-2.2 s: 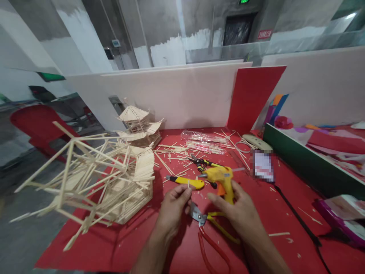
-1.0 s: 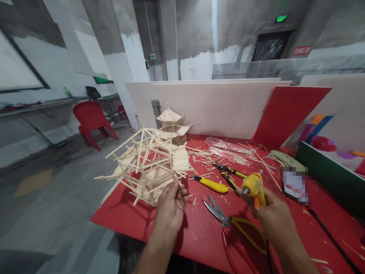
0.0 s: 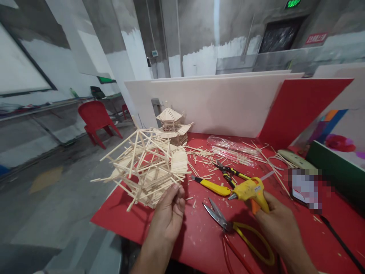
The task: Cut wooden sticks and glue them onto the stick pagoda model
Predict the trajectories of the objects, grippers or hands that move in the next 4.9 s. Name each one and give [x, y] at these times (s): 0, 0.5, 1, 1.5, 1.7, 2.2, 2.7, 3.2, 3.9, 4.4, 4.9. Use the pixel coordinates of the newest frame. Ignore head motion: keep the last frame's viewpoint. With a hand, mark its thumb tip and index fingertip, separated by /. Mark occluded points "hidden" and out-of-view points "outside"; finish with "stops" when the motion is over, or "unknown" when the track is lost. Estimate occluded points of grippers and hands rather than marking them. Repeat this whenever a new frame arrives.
yellow hot glue gun: [252, 191] [246, 192] [246, 192] [275, 213] [272, 214] [273, 218] stops
short wooden stick: [177, 183] [176, 181] [178, 180] [203, 197] [201, 191] hidden hidden hidden hidden hidden [184, 197]
longer wooden stick: hidden hidden hidden hidden hidden hidden hidden [197, 199] [180, 187] [177, 183] [188, 212]
left hand: [177, 189]/[175, 185] [177, 185]/[175, 183] [178, 185]/[175, 183] [205, 203]/[205, 205] [203, 194]/[203, 190] [204, 190]/[206, 192] [206, 190]/[205, 189] [189, 199]/[188, 199] [174, 189]/[174, 192] [171, 181]/[172, 187] [195, 216]/[193, 224]
right hand: [252, 203]/[251, 202] [249, 205]/[245, 200] [248, 204]/[245, 202] [279, 226]/[278, 228] [284, 227]/[282, 226] [222, 162]/[221, 157] [227, 158]/[227, 154] [203, 209]/[199, 209] [189, 197]/[185, 194] [188, 192]/[184, 190] [189, 205]/[189, 212]

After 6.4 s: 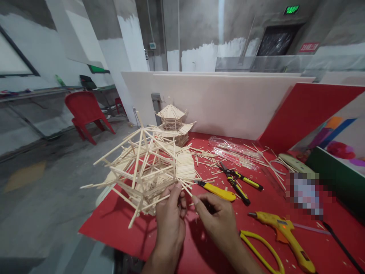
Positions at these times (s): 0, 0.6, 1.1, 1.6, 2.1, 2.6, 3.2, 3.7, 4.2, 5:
left hand: [184, 184]/[179, 189] [184, 183]/[179, 189] [184, 183]/[180, 187] [183, 183]/[179, 186] [183, 183]/[179, 187] [183, 183]/[179, 187] [183, 183]/[179, 188] [182, 183]/[179, 187] [182, 183]/[179, 188] [181, 189]/[179, 197]
right hand: [194, 199]/[191, 207] [193, 200]/[191, 210] [192, 197]/[187, 202] [190, 194]/[185, 201] [190, 193]/[185, 200] [190, 193]/[183, 201] [189, 194]/[183, 202] [189, 195]/[183, 204] [189, 196]/[184, 207] [187, 201]/[183, 213]

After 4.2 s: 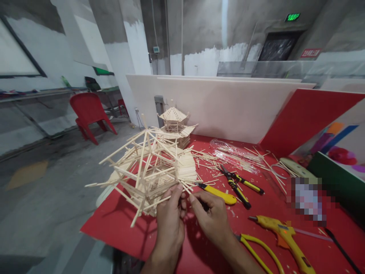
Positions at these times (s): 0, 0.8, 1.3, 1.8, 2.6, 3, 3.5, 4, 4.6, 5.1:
longer wooden stick: [185, 189] [184, 194] [184, 203] [185, 220] [191, 230] stops
left hand: [184, 184]/[181, 189] [183, 189]/[181, 198] [185, 201]/[181, 208] [188, 212]/[183, 220] [192, 213]/[187, 210] [189, 205]/[184, 204] [186, 194]/[185, 197] [185, 188]/[184, 197] [186, 184]/[183, 190] [187, 184]/[182, 191]
right hand: [190, 197]/[185, 208] [189, 202]/[185, 213] [189, 215]/[185, 227] [193, 217]/[194, 232] [196, 195]/[193, 194] [198, 195]/[194, 195] [196, 195]/[193, 195] [194, 193]/[192, 194] stops

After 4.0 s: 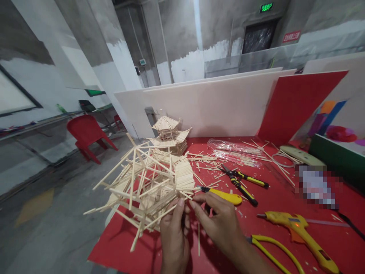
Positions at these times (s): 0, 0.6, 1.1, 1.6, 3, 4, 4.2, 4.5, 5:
short wooden stick: [186, 196] [185, 195] [185, 194] [185, 195] [182, 203] [198, 227] [198, 232] [209, 236] hidden
left hand: [183, 199]/[185, 208] [184, 195]/[183, 201] [185, 194]/[183, 203] [185, 194]/[183, 202] [183, 202]/[186, 209] [206, 237]/[200, 229] [206, 244]/[205, 242] [211, 248]/[213, 256] [212, 241]/[212, 246]
right hand: [194, 203]/[192, 204] [195, 201]/[191, 203] [194, 201]/[191, 203] [193, 202]/[190, 204] [189, 212]/[187, 218] [210, 251]/[205, 247] [229, 251]/[225, 253] [214, 246]/[210, 253] [205, 201]/[207, 208]

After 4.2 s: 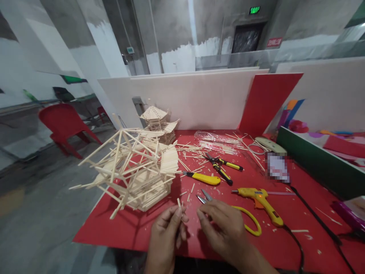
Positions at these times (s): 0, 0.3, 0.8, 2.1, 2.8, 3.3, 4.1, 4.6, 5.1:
short wooden stick: [179, 203] [188, 207] hidden hidden hidden hidden hidden hidden hidden
short wooden stick: hidden hidden hidden [194, 204] [172, 188] [168, 179] stops
left hand: [185, 210]/[185, 211] [189, 215]/[191, 222] [191, 212]/[191, 216] [176, 209]/[173, 212] [172, 188]/[173, 197] [168, 175]/[166, 185] stops
right hand: [202, 214]/[199, 214] [192, 214]/[189, 220] [188, 183]/[190, 189] [200, 208]/[198, 212] [182, 197]/[178, 198] [176, 185]/[173, 185] stops

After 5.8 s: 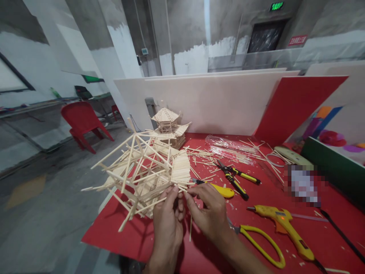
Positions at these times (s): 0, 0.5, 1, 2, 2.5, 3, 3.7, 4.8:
yellow utility knife: [219, 190] [219, 190] [216, 189] [224, 237] [225, 244] [212, 258] [211, 264] [211, 261]
short wooden stick: [181, 188] [183, 207] [199, 219] [196, 223] [197, 225] [192, 243] [190, 250] [190, 247]
left hand: [181, 187]/[177, 191] [184, 209]/[180, 210] [202, 218]/[198, 215] [199, 225]/[199, 225] [204, 233]/[204, 233] [197, 250]/[197, 248] [195, 254]/[197, 267] [195, 252]/[195, 249]
right hand: [189, 195]/[187, 196] [192, 217]/[188, 217] [227, 195]/[221, 189] [227, 248]/[219, 228] [227, 254]/[219, 234] outside/[210, 247] outside/[211, 253] outside/[210, 251]

